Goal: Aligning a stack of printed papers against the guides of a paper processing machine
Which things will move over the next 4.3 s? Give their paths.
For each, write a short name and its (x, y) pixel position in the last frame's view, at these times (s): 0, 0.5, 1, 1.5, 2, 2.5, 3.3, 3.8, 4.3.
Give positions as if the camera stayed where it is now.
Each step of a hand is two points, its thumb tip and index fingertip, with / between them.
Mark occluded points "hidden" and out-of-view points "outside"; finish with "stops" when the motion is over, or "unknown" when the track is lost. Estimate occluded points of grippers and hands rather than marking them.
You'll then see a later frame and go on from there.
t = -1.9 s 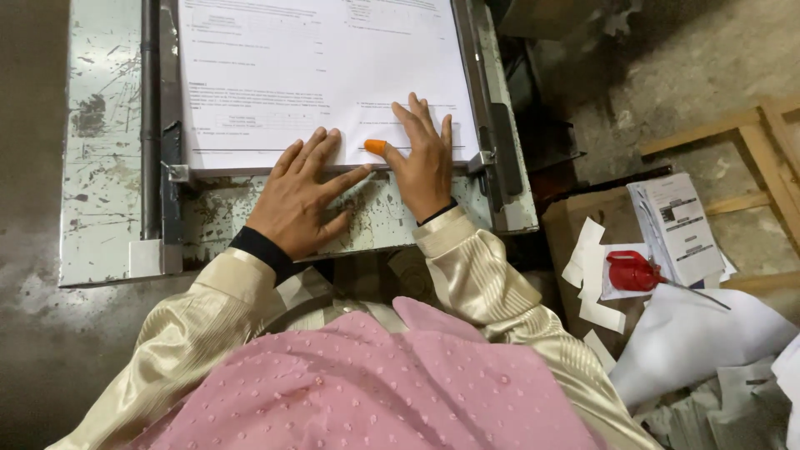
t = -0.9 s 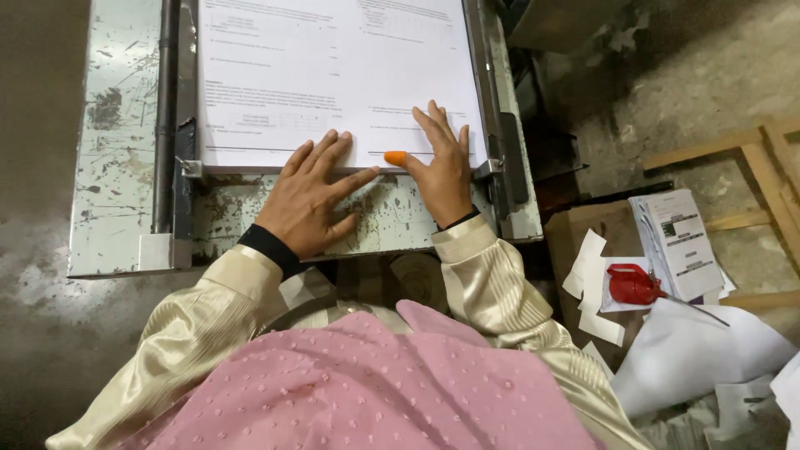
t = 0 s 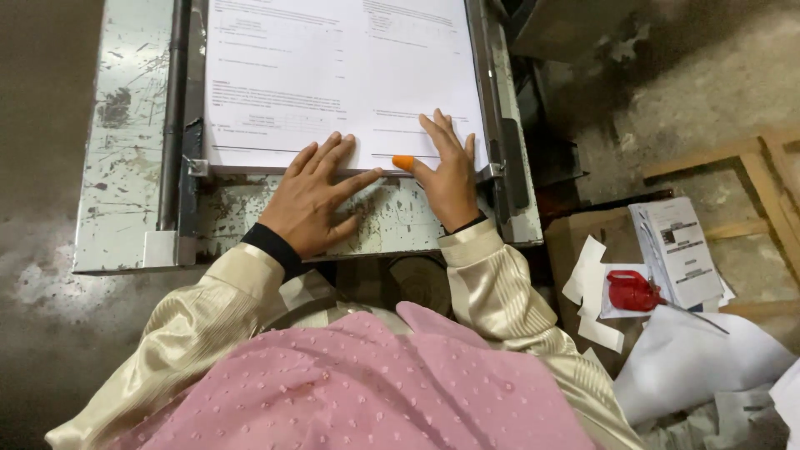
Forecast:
right hand: (395, 160)/(420, 116) (391, 151)/(418, 109) (386, 151)/(418, 109) (387, 153)/(415, 111) (392, 160)/(422, 112) (389, 152)/(420, 110) stops

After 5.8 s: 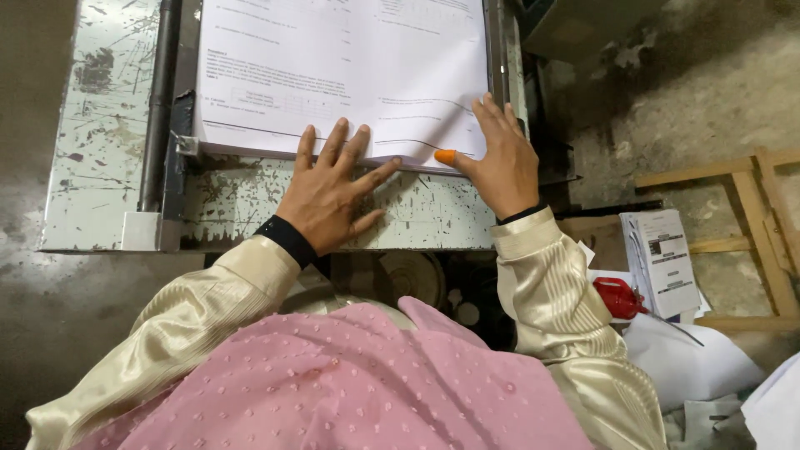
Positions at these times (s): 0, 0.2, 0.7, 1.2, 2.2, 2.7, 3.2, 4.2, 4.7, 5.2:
right hand: (445, 159)/(471, 106) (450, 163)/(469, 106) (448, 161)/(461, 108) (450, 159)/(459, 111) (451, 160)/(458, 113) (448, 160)/(458, 113) (452, 155)/(462, 118) (464, 142)/(475, 110) (457, 159)/(474, 106) (456, 160)/(469, 115)

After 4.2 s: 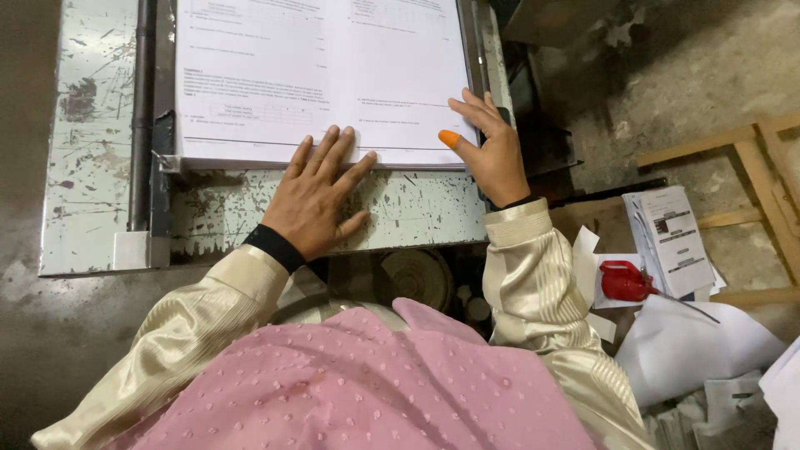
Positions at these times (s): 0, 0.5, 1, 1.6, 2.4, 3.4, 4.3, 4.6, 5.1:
right hand: (441, 136)/(449, 103) (435, 154)/(447, 100) (435, 155)/(444, 109) (434, 154)/(440, 108) (432, 150)/(443, 107) (432, 152)/(444, 111) (429, 153)/(440, 118) stops

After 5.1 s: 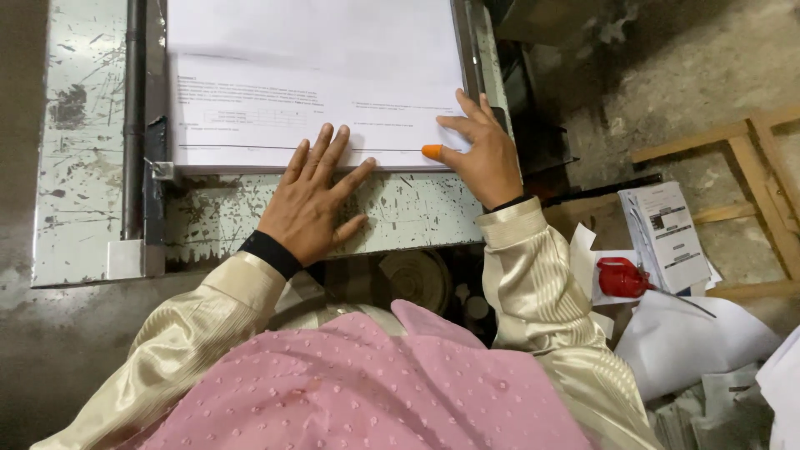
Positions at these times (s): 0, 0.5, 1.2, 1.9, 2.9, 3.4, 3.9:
right hand: (429, 153)/(436, 120) (428, 153)/(438, 123) (427, 153)/(442, 117) (432, 155)/(444, 114) (417, 150)/(442, 104) (421, 152)/(440, 105) (412, 148)/(444, 108)

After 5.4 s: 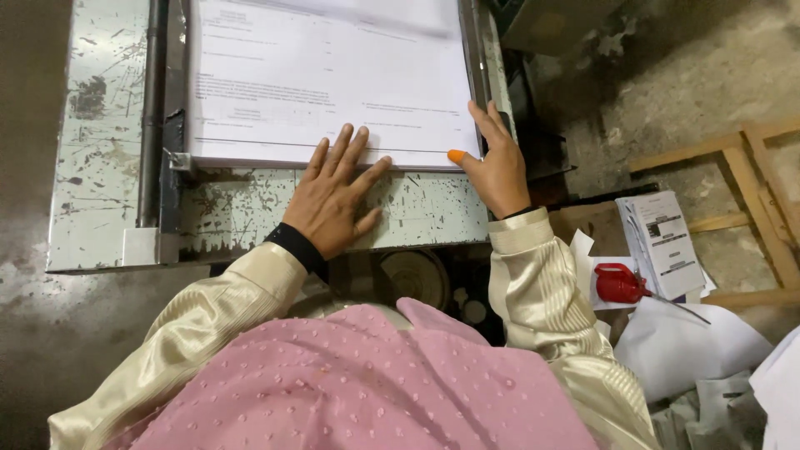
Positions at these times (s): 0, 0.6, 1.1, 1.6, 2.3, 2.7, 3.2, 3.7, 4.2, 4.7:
left hand: (383, 211)/(392, 159) (384, 214)/(393, 157) (384, 213)/(397, 159) (383, 215)/(401, 165) (385, 215)/(402, 164) (384, 216)/(400, 166) (380, 213)/(390, 158) (370, 212)/(382, 164) (364, 210)/(378, 158) (360, 209)/(373, 159)
right hand: (451, 154)/(470, 101) (452, 151)/(462, 114) (449, 149)/(463, 116) (450, 146)/(467, 118) (437, 147)/(459, 119) (438, 152)/(459, 114) (435, 147)/(443, 108) (397, 148)/(413, 111) (395, 148)/(420, 107) (391, 142)/(417, 104)

